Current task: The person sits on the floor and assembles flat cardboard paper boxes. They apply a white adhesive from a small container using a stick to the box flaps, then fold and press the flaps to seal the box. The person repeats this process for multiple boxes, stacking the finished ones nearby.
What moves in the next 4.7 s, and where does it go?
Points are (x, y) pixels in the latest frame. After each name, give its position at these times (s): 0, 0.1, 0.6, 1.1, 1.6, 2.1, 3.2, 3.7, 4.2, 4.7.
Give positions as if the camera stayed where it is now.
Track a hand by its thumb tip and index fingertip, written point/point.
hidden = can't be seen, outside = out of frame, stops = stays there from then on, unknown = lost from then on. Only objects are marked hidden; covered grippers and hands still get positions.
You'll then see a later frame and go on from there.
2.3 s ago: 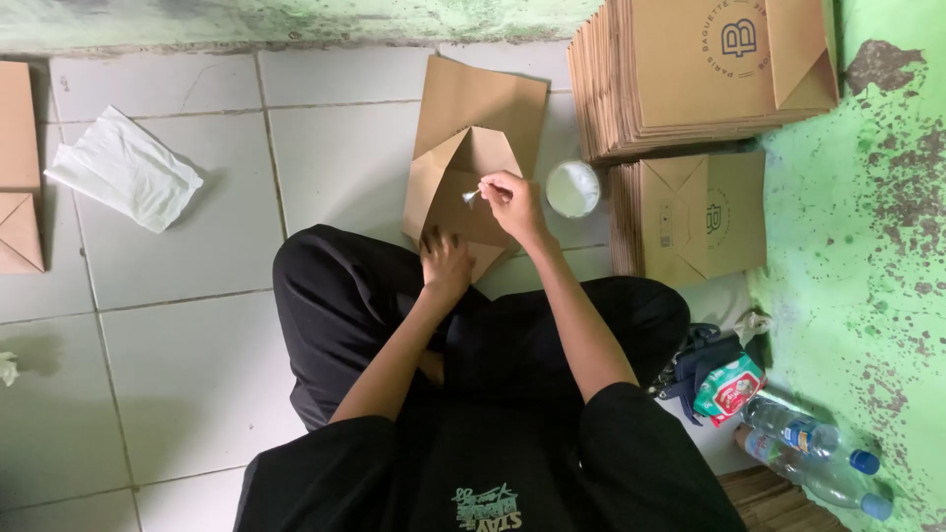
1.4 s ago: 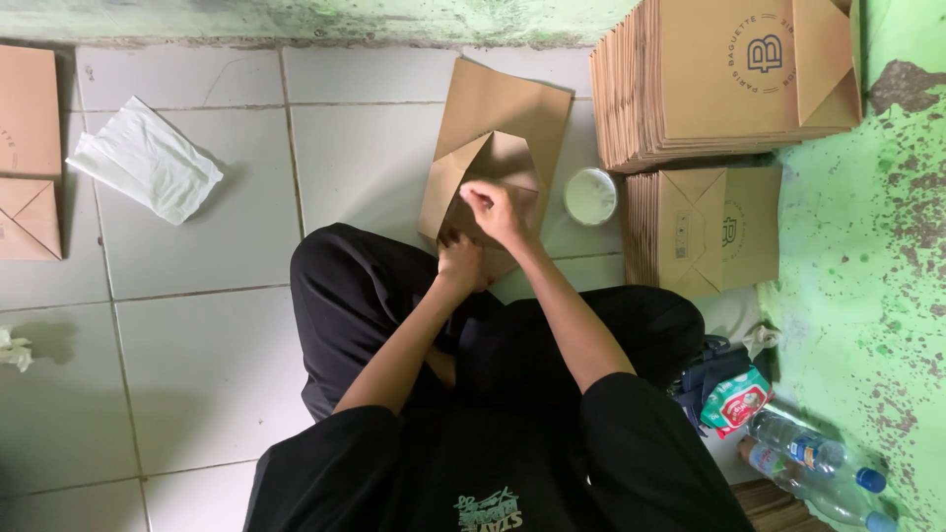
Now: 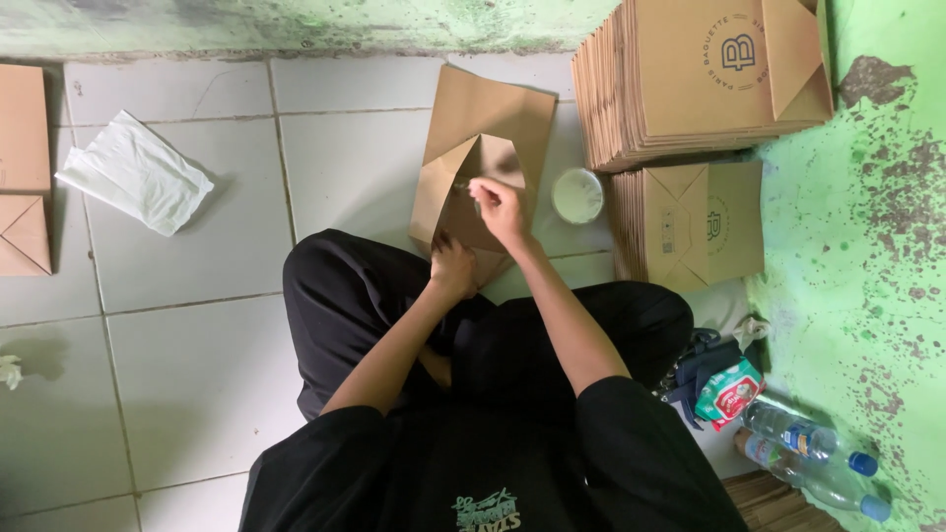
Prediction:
small glue applicator stick: (466, 186) (480, 180) (482, 210) (484, 203) (488, 189) (484, 220) (590, 192) (600, 200) (597, 196) (538, 207)
left hand: (480, 289)/(459, 246) (477, 284)/(460, 247) (471, 282)/(472, 242) (469, 279)/(468, 249) (469, 273)/(467, 246) (471, 272)/(469, 246) (534, 258)/(482, 252) (540, 256)/(485, 250) (544, 258)/(487, 250) (544, 254)/(494, 247)
right hand: (477, 184)/(471, 179) (497, 176)/(491, 170) (486, 204)/(483, 203) (487, 200)/(485, 199) (491, 188)/(490, 187) (486, 212)/(482, 213) (597, 189)/(597, 183) (611, 189)/(613, 186) (609, 186)/(610, 181) (550, 200)/(552, 196)

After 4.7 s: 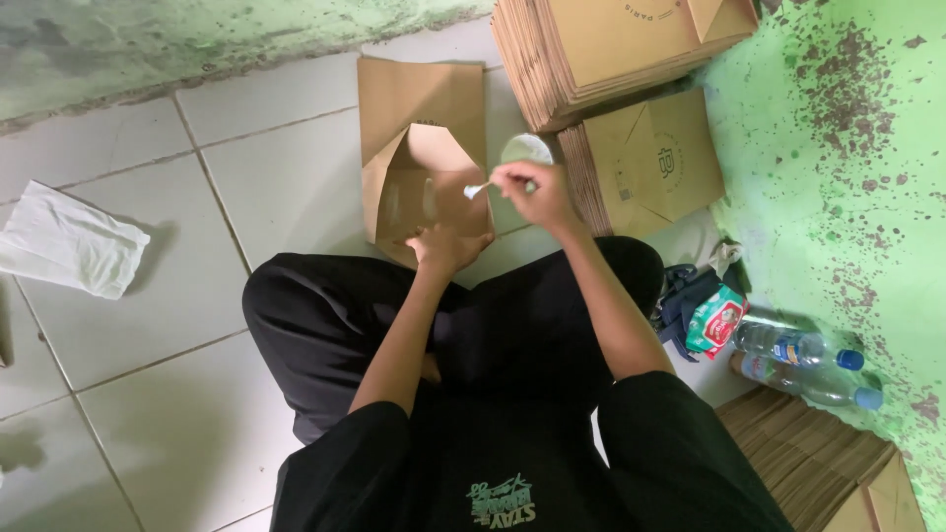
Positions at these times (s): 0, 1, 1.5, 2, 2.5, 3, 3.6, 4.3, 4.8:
small glue applicator stick: (480, 188) (468, 215) (467, 190) (498, 152) (540, 151) (537, 150) (540, 155) stops
left hand: (498, 233)/(450, 236) (498, 233)/(443, 243) (493, 232)/(444, 244) (451, 241)/(443, 252) (454, 234)/(445, 218) (450, 235)/(449, 214) (446, 243)/(446, 225) (415, 225)/(412, 209) (371, 186)/(363, 177)
right hand: (491, 177)/(492, 173) (460, 211)/(470, 213) (465, 188)/(474, 193) (519, 146)/(517, 144) (545, 151)/(552, 143) (547, 152)/(554, 141) (547, 148)/(545, 140) (471, 214)/(465, 202) (468, 209)/(467, 202)

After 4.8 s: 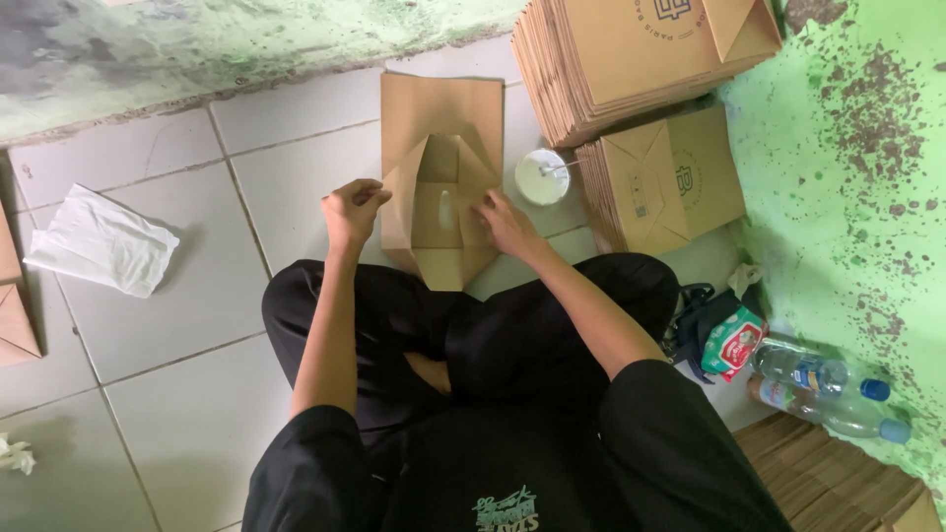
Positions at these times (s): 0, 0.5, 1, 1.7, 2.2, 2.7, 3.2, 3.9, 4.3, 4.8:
brown paper bag with open bottom flaps: (440, 177) (445, 176) (444, 177) (430, 185) (435, 185) (447, 194) (449, 192) (449, 194) stops
small glue applicator stick: (560, 167) (560, 167) (560, 167) (560, 167) (560, 167) (557, 167) (558, 168) (559, 169) (467, 181) (412, 197)
left hand: (387, 196)/(380, 187) (410, 220)/(420, 205) (417, 249)/(426, 209) (424, 257)/(424, 232) (418, 251)/(412, 222) (419, 250)/(417, 219) (424, 256)/(415, 206) (421, 241)/(409, 201) stops
right hand: (482, 221)/(481, 214) (480, 209)/(469, 185) (485, 252)/(467, 236) (476, 219)/(463, 201) (487, 257)/(479, 232) (572, 160)/(571, 163) (561, 154)/(565, 152) (580, 154)/(579, 154) (489, 167)/(490, 160) (422, 190)/(420, 185)

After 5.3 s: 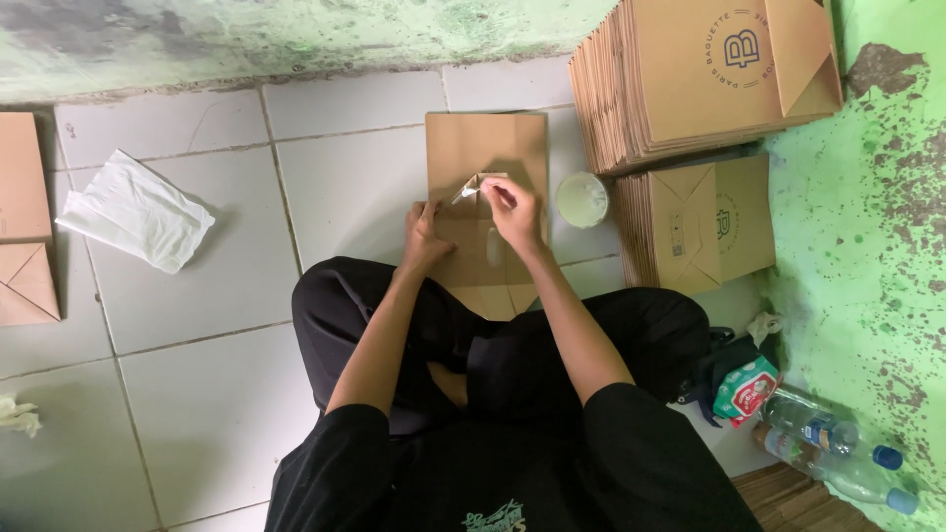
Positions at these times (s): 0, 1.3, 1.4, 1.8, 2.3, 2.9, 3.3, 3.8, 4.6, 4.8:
small glue applicator stick: (473, 189) (494, 179) (504, 179) (531, 185) (546, 208) (543, 206) (524, 186) (518, 183) (502, 178) (476, 186)
right hand: (487, 184)/(486, 179) (506, 173)/(502, 168) (514, 174)/(511, 169) (548, 176)/(548, 172) (551, 192)/(548, 192) (547, 191)/(544, 194) (535, 177)/(532, 174) (532, 174)/(528, 171) (519, 170)/(514, 167) (490, 179)/(484, 175)

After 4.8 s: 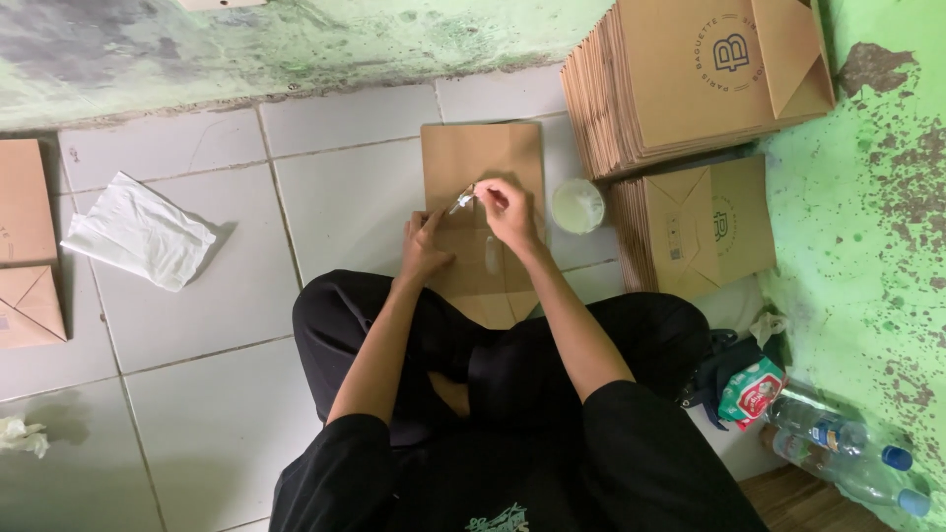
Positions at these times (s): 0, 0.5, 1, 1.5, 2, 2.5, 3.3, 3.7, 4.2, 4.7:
brown paper bag with open bottom flaps: (485, 223) (486, 222) (485, 222) (483, 208) (475, 170) stops
small glue applicator stick: (470, 197) (472, 193) (475, 193) (571, 175) (587, 195) (584, 207) (605, 200) (601, 206) (566, 241) (530, 272)
left hand: (454, 259)/(445, 210) (453, 261)/(437, 205) (452, 260)/(435, 206) (461, 259)/(434, 194) (455, 222)/(425, 169) (505, 270)/(503, 251) (504, 289)/(505, 266) stops
right hand: (484, 189)/(478, 185) (478, 192)/(472, 188) (481, 191)/(475, 188) (588, 169)/(590, 166) (596, 192)/(596, 184) (589, 201)/(588, 195) (616, 194)/(615, 188) (610, 200)/(609, 193) (583, 223)/(583, 220) (532, 258)/(530, 257)

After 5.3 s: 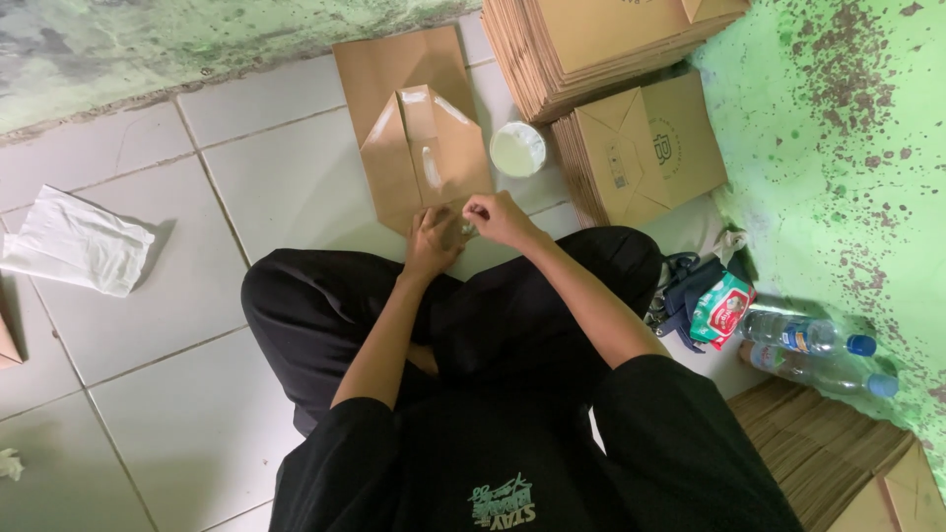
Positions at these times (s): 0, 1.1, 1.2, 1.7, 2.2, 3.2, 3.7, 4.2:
small glue applicator stick: (470, 223) (465, 226) (467, 209) (417, 216) (394, 213) (398, 214) (440, 229) (534, 143)
left hand: (464, 248)/(457, 217) (460, 247)/(454, 216) (457, 250)/(452, 211) (383, 230)/(381, 201) (381, 237)/(378, 206) (377, 225)/(377, 206) (375, 224)/(377, 205) (394, 232)/(381, 202)
right hand: (466, 214)/(466, 214) (462, 210)/(463, 213) (473, 194)/(471, 192) (421, 196)/(423, 196) (395, 198)/(411, 201) (400, 194)/(415, 196) (442, 206)/(453, 206) (540, 133)/(550, 133)

